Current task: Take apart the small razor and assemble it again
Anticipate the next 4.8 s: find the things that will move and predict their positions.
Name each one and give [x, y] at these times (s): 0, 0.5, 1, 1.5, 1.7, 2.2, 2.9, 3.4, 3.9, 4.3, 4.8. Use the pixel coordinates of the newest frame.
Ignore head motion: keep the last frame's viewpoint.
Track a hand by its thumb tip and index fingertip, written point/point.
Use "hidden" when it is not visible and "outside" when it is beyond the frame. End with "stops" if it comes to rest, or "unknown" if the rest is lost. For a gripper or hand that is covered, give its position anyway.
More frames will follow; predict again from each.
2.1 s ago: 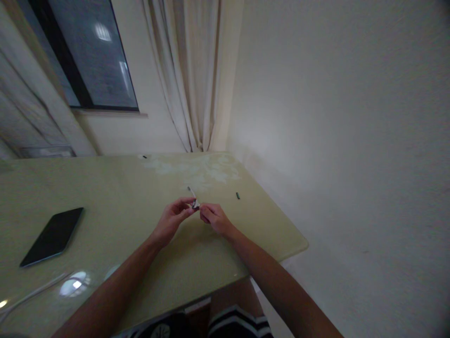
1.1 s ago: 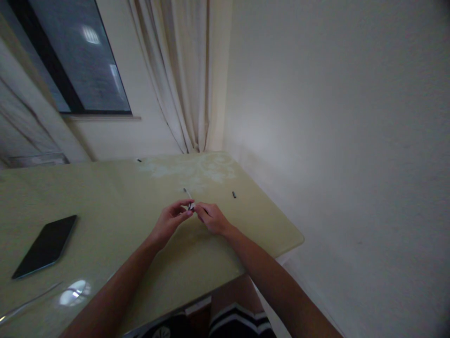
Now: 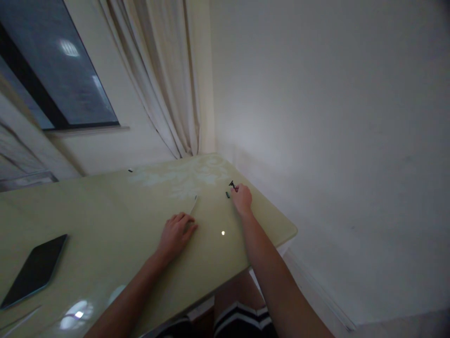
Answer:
small dark razor cartridge: [228, 194] [228, 194] [227, 195] [201, 207] [196, 206] [198, 208] [201, 210] [190, 203] stops
white toothbrush with dark bristles: [193, 210] [193, 203] [237, 188] [218, 192] [204, 200] [209, 200] [208, 201] [202, 208] [204, 208] [204, 206] [202, 204]
left hand: [196, 224]/[195, 223] [188, 212]/[190, 211] [229, 200]/[226, 192] [204, 211]/[199, 204] [197, 210]/[191, 204] [201, 212]/[198, 203] [203, 214]/[202, 204] [192, 206]/[190, 198] stops
right hand: [233, 188]/[235, 189] [226, 183]/[226, 190] [242, 176]/[237, 186] [211, 187]/[211, 197] [196, 201]/[197, 209] [199, 206]/[203, 208] [197, 208]/[200, 210] [200, 204]/[202, 215] [198, 204]/[201, 212] [198, 204]/[202, 210] [199, 204]/[202, 208]

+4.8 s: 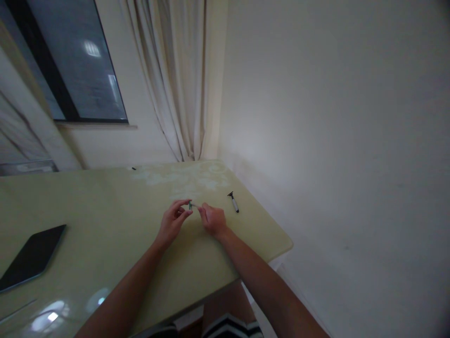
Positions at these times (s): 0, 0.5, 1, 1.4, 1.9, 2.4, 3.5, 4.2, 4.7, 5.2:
small dark razor cartridge: [191, 206] [190, 206] [191, 207] [191, 207] [191, 206] [191, 206] [192, 205] [192, 206] [189, 204] [202, 210]
white toothbrush with dark bristles: [201, 208] [201, 212] [202, 211] [202, 211] [204, 208] [202, 209] [201, 211] [198, 211] [222, 186] [243, 188]
left hand: [191, 209]/[191, 201] [191, 210]/[191, 202] [191, 210]/[191, 202] [191, 210]/[191, 202] [192, 211]/[192, 203] [192, 210]/[192, 203] [193, 210]/[194, 201] [192, 210]/[192, 202] [185, 204]/[191, 204] [205, 203]/[205, 212]
right hand: [198, 208]/[201, 212] [197, 208]/[200, 212] [196, 209]/[199, 214] [197, 208]/[200, 213] [199, 208]/[202, 212] [198, 209]/[201, 213] [198, 209]/[201, 213] [196, 209]/[200, 213] [221, 184]/[219, 187] [241, 186]/[240, 187]

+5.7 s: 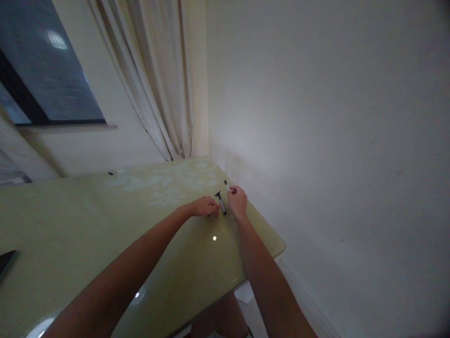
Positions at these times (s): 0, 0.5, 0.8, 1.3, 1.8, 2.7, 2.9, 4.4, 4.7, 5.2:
black and silver razor handle: [222, 204] [222, 204] [222, 204] [222, 197] [187, 202] [160, 217] [160, 217] [153, 218] [149, 211] [178, 220]
small dark razor cartridge: [217, 193] [217, 193] [217, 193] [217, 194] [181, 199] [155, 205] [155, 205] [147, 207] [141, 197] [163, 210]
small dark razor cartridge: [198, 214] [210, 212] [211, 207] [185, 215] [136, 223] [134, 221] [135, 221] [129, 222] stops
white toothbrush with dark bristles: [230, 190] [229, 195] [228, 196] [229, 199] [230, 201] [224, 204] [209, 199] [151, 218] [127, 221] [127, 221]
left hand: [220, 207]/[217, 214] [209, 218]/[211, 210] [214, 212]/[212, 202] [186, 217]/[185, 212] [141, 223]/[141, 219] [141, 220]/[141, 215] [140, 221]/[140, 216] [153, 227]/[156, 224] [150, 219]/[154, 215] [160, 222]/[157, 207]
right hand: [230, 192]/[229, 189] [231, 196]/[228, 193] [228, 194]/[228, 194] [221, 196]/[223, 198] [188, 206]/[187, 204] [226, 198]/[223, 195] [208, 201]/[205, 199] [163, 213]/[163, 209] [173, 204]/[169, 213] [169, 211]/[166, 220]

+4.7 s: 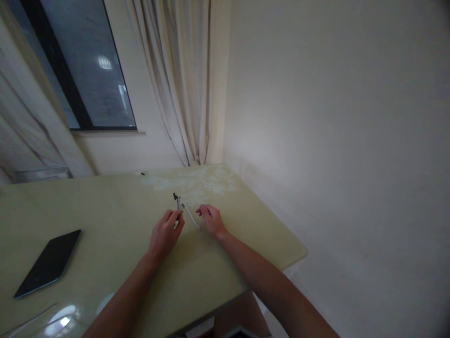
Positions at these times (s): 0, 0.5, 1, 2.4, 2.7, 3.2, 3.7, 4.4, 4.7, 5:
black and silver razor handle: [178, 208] [205, 218] [202, 222] [230, 206] [221, 210] [209, 218] [208, 219] [208, 220] [205, 220] [203, 222]
small dark razor cartridge: [175, 195] [196, 207] [189, 216] hidden hidden [230, 208] stops
small dark razor cartridge: [167, 216] [167, 216] [167, 216] hidden [167, 217] [178, 219] [194, 221] [199, 223] [192, 214] [193, 214]
left hand: [182, 216]/[184, 212] [192, 218]/[188, 205] [192, 222]/[190, 213] [181, 215]/[184, 213] [167, 219]/[166, 214] [195, 217]/[197, 210] [198, 222]/[201, 211] [201, 229]/[201, 216] [194, 220]/[195, 209] [195, 221]/[196, 210]
right hand: [200, 204]/[195, 212] [201, 209]/[197, 217] [197, 217]/[196, 227] [233, 190]/[228, 198] [219, 196]/[213, 204] [196, 217]/[197, 216] [198, 216]/[198, 217] [199, 217]/[198, 221] [202, 213]/[197, 224] [199, 216]/[195, 228]

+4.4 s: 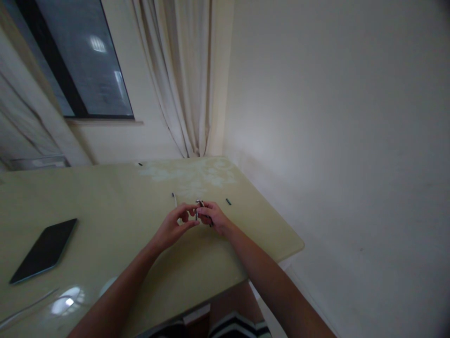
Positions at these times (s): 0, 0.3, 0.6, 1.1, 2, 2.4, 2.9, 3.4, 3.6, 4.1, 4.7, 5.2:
black and silver razor handle: [205, 212] [203, 212] [201, 213] [201, 214] [200, 215] [201, 215] [199, 215] [200, 213] [200, 214] [200, 209] [210, 198] [238, 195]
small dark razor cartridge: [196, 215] [190, 206] [190, 206] [190, 207] [190, 207] [190, 207] [190, 209] [190, 209] [189, 210] [186, 203] [199, 194] [232, 192]
left hand: [198, 221]/[198, 208] [191, 211]/[193, 201] [192, 213]/[194, 202] [192, 214]/[193, 203] [192, 213]/[193, 203] [192, 213]/[193, 202] [193, 215]/[193, 204] [191, 216]/[192, 204] [192, 216]/[192, 206] [188, 207]/[188, 200] [184, 205]/[183, 200] [179, 210]/[174, 220]
right hand: [196, 209]/[196, 212] [199, 205]/[194, 216] [197, 208]/[192, 219] [197, 209]/[195, 220] [197, 210]/[193, 221] [196, 210]/[198, 221] [195, 211]/[200, 222] [193, 211]/[197, 223] [192, 211]/[192, 223] [192, 207]/[192, 214] [207, 198]/[207, 199] [232, 191]/[237, 199]

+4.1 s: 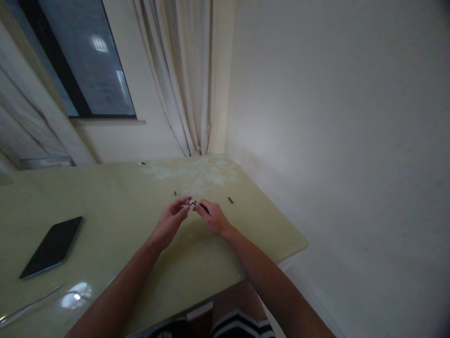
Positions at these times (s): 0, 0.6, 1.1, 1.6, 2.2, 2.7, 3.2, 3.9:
black and silver razor handle: [202, 207] [213, 196] [240, 194] [241, 196] stops
small dark razor cartridge: [231, 200] [231, 200] [231, 200] [231, 200] [201, 205] [202, 209] [206, 213] [204, 209]
small dark razor cartridge: [188, 202] [201, 193] [234, 190] stops
white toothbrush with dark bristles: [176, 196] [176, 196] [182, 202] [248, 181] [216, 194] [207, 200] [208, 199] [205, 200]
left hand: [190, 206]/[191, 198] [187, 203]/[186, 198] [182, 209]/[177, 218] [228, 195]/[226, 197] [205, 210]/[197, 204] [204, 211]/[202, 205] [206, 216]/[207, 205] [203, 211]/[203, 205]
right hand: [194, 206]/[194, 212] [209, 196]/[210, 197] [235, 189]/[239, 197] unknown

